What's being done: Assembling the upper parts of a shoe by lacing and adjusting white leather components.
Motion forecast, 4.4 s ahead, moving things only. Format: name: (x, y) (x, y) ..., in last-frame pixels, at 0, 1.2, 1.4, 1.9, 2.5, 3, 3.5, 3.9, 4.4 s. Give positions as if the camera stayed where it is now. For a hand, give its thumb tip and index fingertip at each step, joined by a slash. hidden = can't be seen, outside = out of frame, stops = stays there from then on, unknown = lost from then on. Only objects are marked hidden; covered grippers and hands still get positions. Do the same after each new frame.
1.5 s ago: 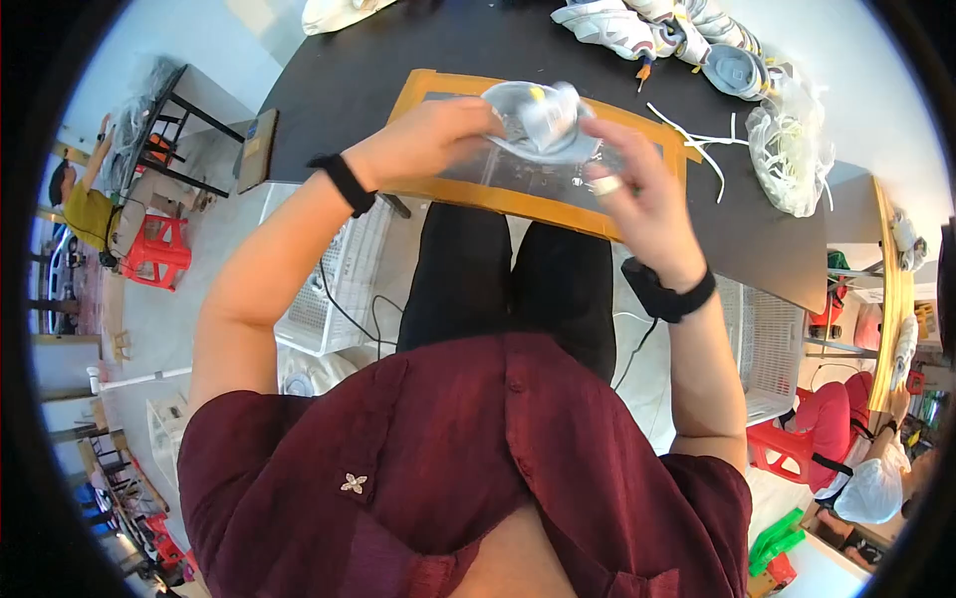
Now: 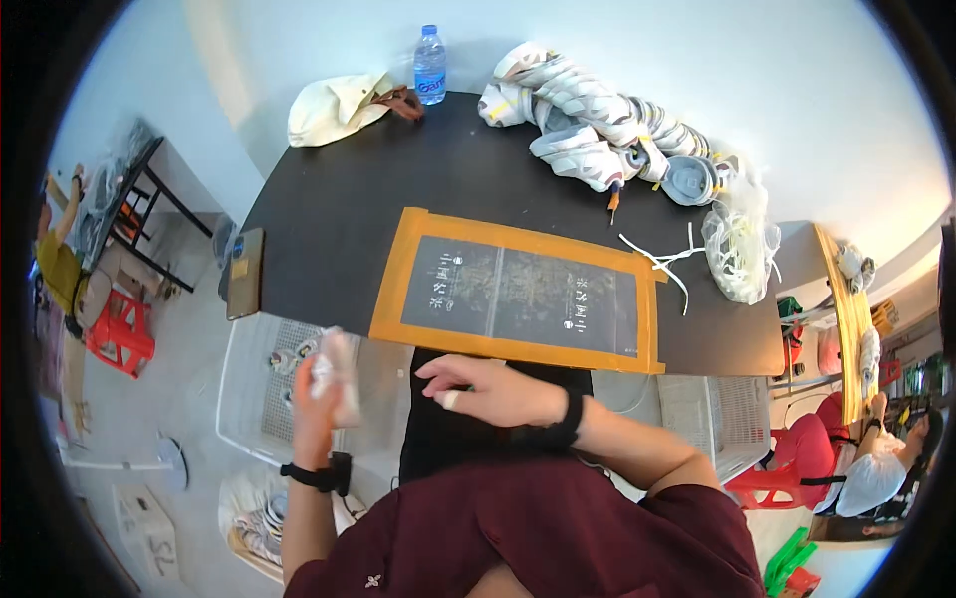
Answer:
laced white shoe upper: (338, 377) (297, 394) stops
white and mauve shoe upper: (577, 154) (567, 205) (566, 291) (586, 324) (542, 292) (526, 284) (523, 304) (520, 312) (517, 312)
flat white shoelace: (659, 265) (659, 265) (659, 265) (659, 265) (620, 234) (574, 282) (540, 309) (535, 318) (535, 321)
green-handled lacing awl: hidden hidden hidden hidden hidden (613, 251) (585, 302) stops
left hand: (336, 384)/(319, 356) (445, 326)/(436, 281) (523, 298)/(528, 257) (570, 333)/(565, 304) (525, 294)/(532, 278) (515, 285)/(522, 273) (527, 322)/(529, 300) (528, 329)/(526, 306) (525, 330)/(525, 309)
right hand: (443, 395)/(424, 374) (607, 204)/(597, 208) (610, 283)/(596, 287) (591, 313)/(612, 282) (631, 235)/(630, 229) (587, 258)/(580, 257) (554, 310)/(556, 308) (552, 320)/(554, 317) (551, 322)/(549, 318)

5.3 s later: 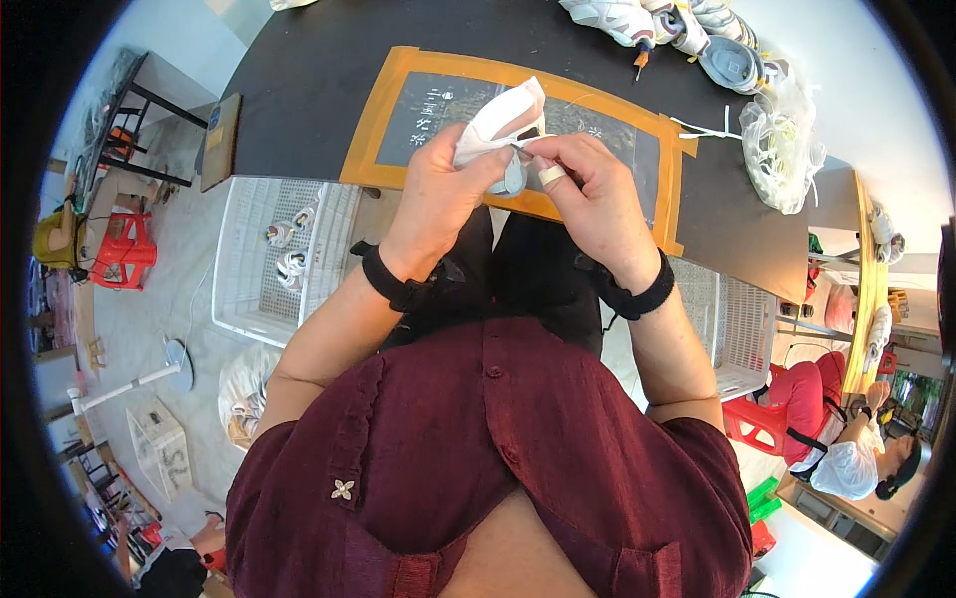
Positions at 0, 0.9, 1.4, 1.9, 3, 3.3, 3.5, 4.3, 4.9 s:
white and mauve shoe upper: (500, 135) (507, 134) (491, 146) (492, 148) (537, 173) (508, 168) (504, 164) (529, 193) (510, 154)
flat white shoelace: (518, 144) (522, 141) hidden hidden hidden hidden hidden (533, 175) (492, 144)
green-handled lacing awl: (532, 141) (529, 137) hidden hidden (559, 124) (577, 165) (522, 178) (596, 132) (589, 160)
left hand: (511, 149)/(507, 129) (501, 151)/(503, 144) (477, 145)/(480, 146) (480, 137)/(489, 140) (499, 190)/(525, 172) (475, 212)/(506, 197) (483, 223)/(513, 212) (468, 246)/(505, 232) (466, 209)/(484, 188)
right hand: (544, 166)/(532, 149) (544, 164)/(532, 151) (500, 149)/(499, 142) (496, 152)/(495, 156) (525, 151)/(513, 135) (547, 186)/(537, 175) (542, 204)/(522, 183) (565, 131)/(565, 127) (584, 202)/(580, 197)

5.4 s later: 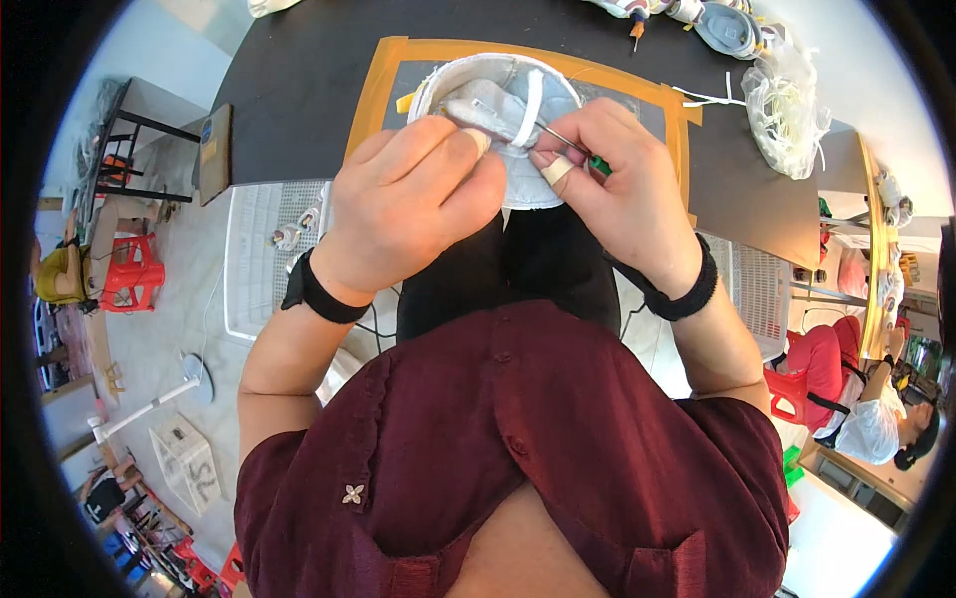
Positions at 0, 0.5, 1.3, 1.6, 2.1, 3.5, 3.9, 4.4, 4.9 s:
white and mauve shoe upper: (496, 123) (497, 136) (501, 151) (497, 146) (463, 148) (448, 164) (429, 158) (462, 175) (474, 183)
flat white shoelace: (530, 109) (536, 124) (499, 131) (525, 221) (494, 216) (475, 224) (410, 175) (458, 192) (470, 188)
green-handled lacing awl: (592, 160) (559, 172) (612, 183) (566, 210) (533, 193) (511, 196) (596, 152) (508, 209) (519, 207)
left hand: (467, 178)/(488, 166) (476, 189)/(499, 181) (467, 191)/(484, 175) (481, 179)/(479, 152) (452, 162)/(468, 152) (442, 187)/(452, 184) (391, 178)/(413, 151) (434, 177)/(457, 160) (454, 168)/(475, 155)
right hand: (547, 161)/(544, 146) (526, 169)/(532, 153) (565, 177)/(544, 147) (540, 208)/(512, 172) (502, 181)/(491, 154) (497, 194)/(483, 167) (565, 159)/(551, 139) (515, 202)/(505, 178) (508, 195)/(503, 182)

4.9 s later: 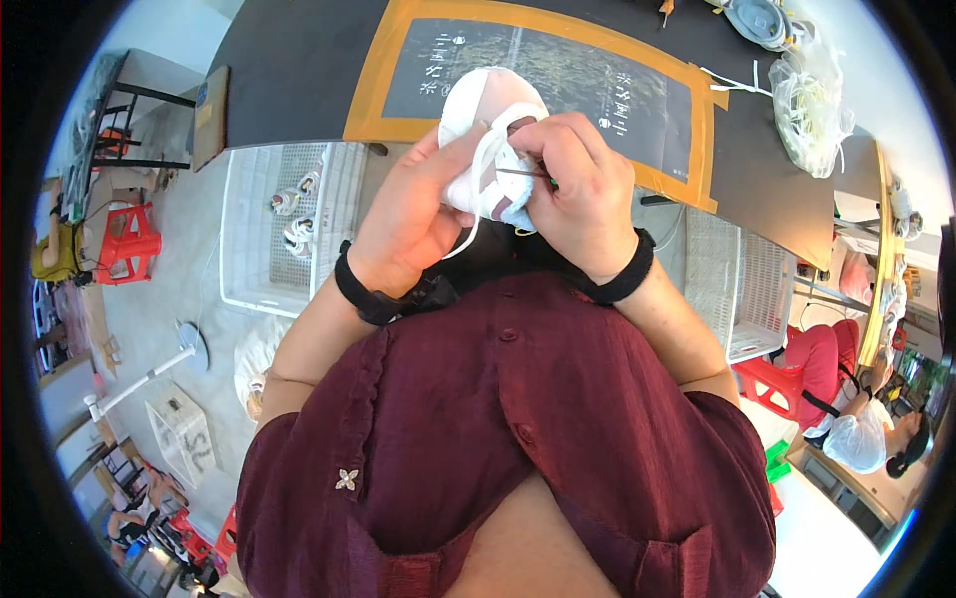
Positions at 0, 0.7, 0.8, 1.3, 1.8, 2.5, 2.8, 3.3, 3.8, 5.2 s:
white and mauve shoe upper: (490, 147) (489, 148) (492, 147) (484, 139) (492, 144) (492, 112) (495, 139) (493, 143) (521, 121) (551, 133)
flat white shoelace: (485, 152) (483, 139) (485, 139) (480, 149) (502, 155) (490, 102) (486, 137) (522, 160) (528, 104) (566, 108)
green-handled lacing awl: (538, 175) (555, 160) (591, 165) (685, 166) (635, 170) (662, 148) (647, 153) (615, 164) (649, 179) (569, 145)
left hand: (468, 130)/(492, 117) (456, 128)/(482, 115) (441, 128)/(468, 113) (425, 124)/(447, 103) (426, 134)/(447, 107) (424, 98)/(454, 82) (457, 115)/(471, 96) (501, 131)/(486, 114) (501, 75)/(504, 62) (540, 106)/(553, 101)
right hand: (526, 162)/(523, 147) (555, 155)/(548, 136) (583, 153)/(571, 134) (635, 142)/(637, 130) (587, 163)/(587, 166) (618, 132)/(617, 133) (607, 137)/(609, 136) (589, 159)/(579, 159) (597, 170)/(596, 162) (571, 149)/(575, 135)

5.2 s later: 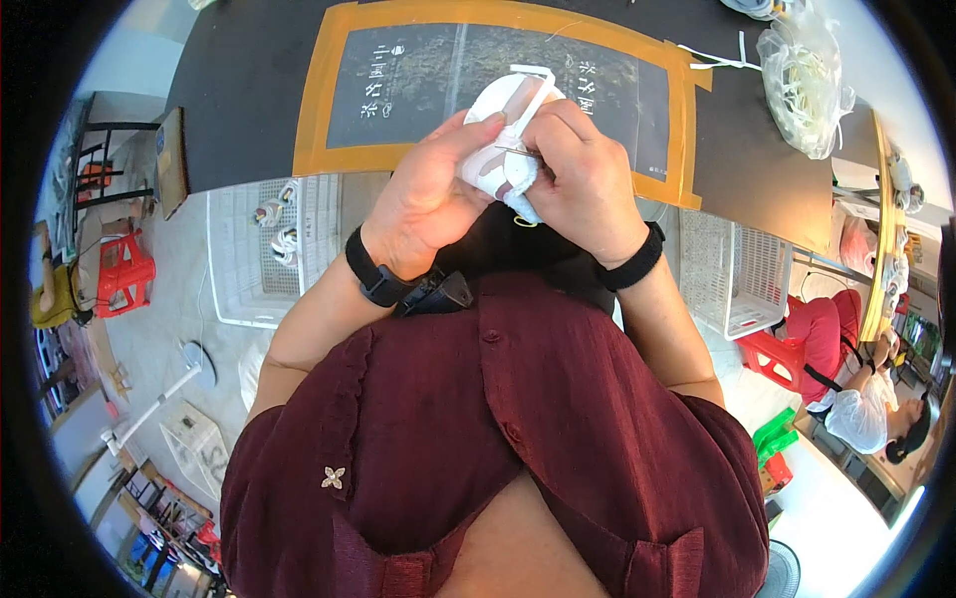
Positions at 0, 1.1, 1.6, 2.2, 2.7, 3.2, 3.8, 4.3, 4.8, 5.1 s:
white and mauve shoe upper: (508, 142) (516, 137) (483, 211) (444, 35) (502, 158) (500, 98) (485, 106) (481, 103) (492, 75) (493, 75)
flat white shoelace: (523, 112) (521, 139) (503, 198) (550, 56) (514, 150) (548, 108) (512, 128) (511, 118) (531, 89) (532, 90)
green-handled lacing awl: (529, 154) (631, 148) hidden hidden (602, 168) (632, 123) (565, 134) (560, 136) (539, 113) (538, 109)
left hand: (492, 115)/(509, 104) (458, 116)/(483, 85) (466, 150)/(489, 132) (469, 91)/(457, 25) (451, 122)/(516, 94) (492, 112)/(497, 78) (480, 132)/(484, 100) (496, 137)/(485, 95) (507, 99)/(497, 65) (510, 103)/(498, 69)
right hand: (532, 157)/(533, 144) (603, 145)/(600, 157) (577, 147)/(550, 159) (575, 76)/(558, 84) (555, 174)/(544, 150) (592, 122)/(578, 113) (526, 137)/(525, 122) (518, 136)/(521, 124) (552, 128)/(542, 115) (549, 119)/(539, 115)

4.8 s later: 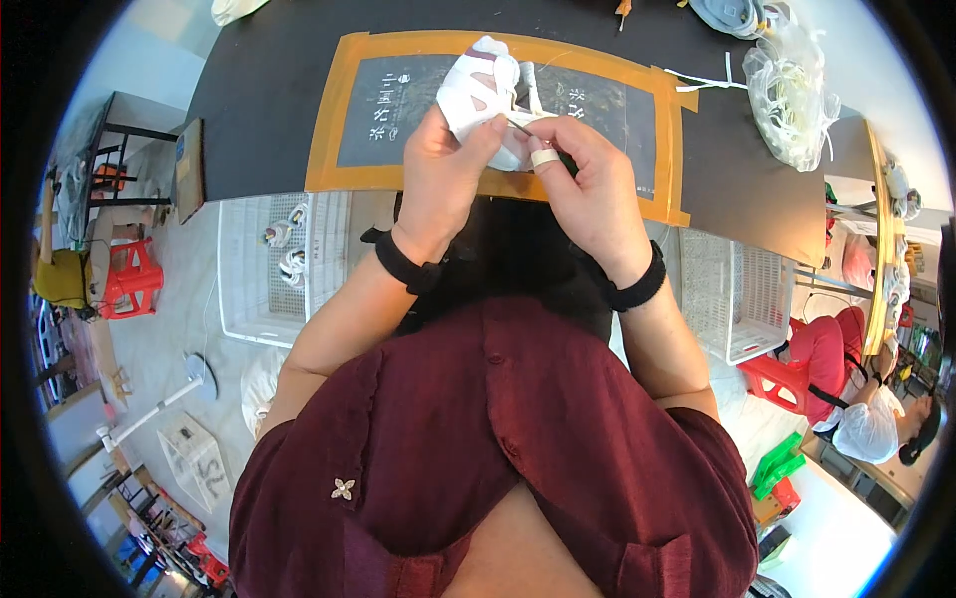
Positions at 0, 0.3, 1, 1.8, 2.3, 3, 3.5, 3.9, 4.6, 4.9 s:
white and mauve shoe upper: (487, 102) (488, 101) (488, 101) (525, 105) (532, 91) (536, 97) (513, 91) (515, 131) (500, 153) (502, 149)
flat white shoelace: (523, 114) (524, 115) (524, 106) hidden hidden hidden hidden (541, 155) (522, 169) (527, 165)
green-handled lacing awl: (530, 136) (529, 132) (528, 128) hidden hidden hidden hidden (607, 123) (553, 148) (574, 130)
left hand: (500, 124)/(492, 92) (504, 127)/(493, 96) (502, 127)/(499, 97) (523, 132)/(518, 133) (525, 139)/(522, 133) (534, 144)/(524, 138) (506, 122)/(510, 110) (492, 131)/(508, 106) (490, 156)/(493, 128) (486, 149)/(487, 119)
right hand: (541, 150)/(533, 138) (539, 141)/(531, 139) (543, 140)/(534, 137) (551, 127)/(547, 126) (557, 125)/(548, 120) (559, 131)/(547, 125) (550, 124)/(541, 109) (567, 123)/(560, 113) (526, 160)/(521, 150) (550, 136)/(540, 124)

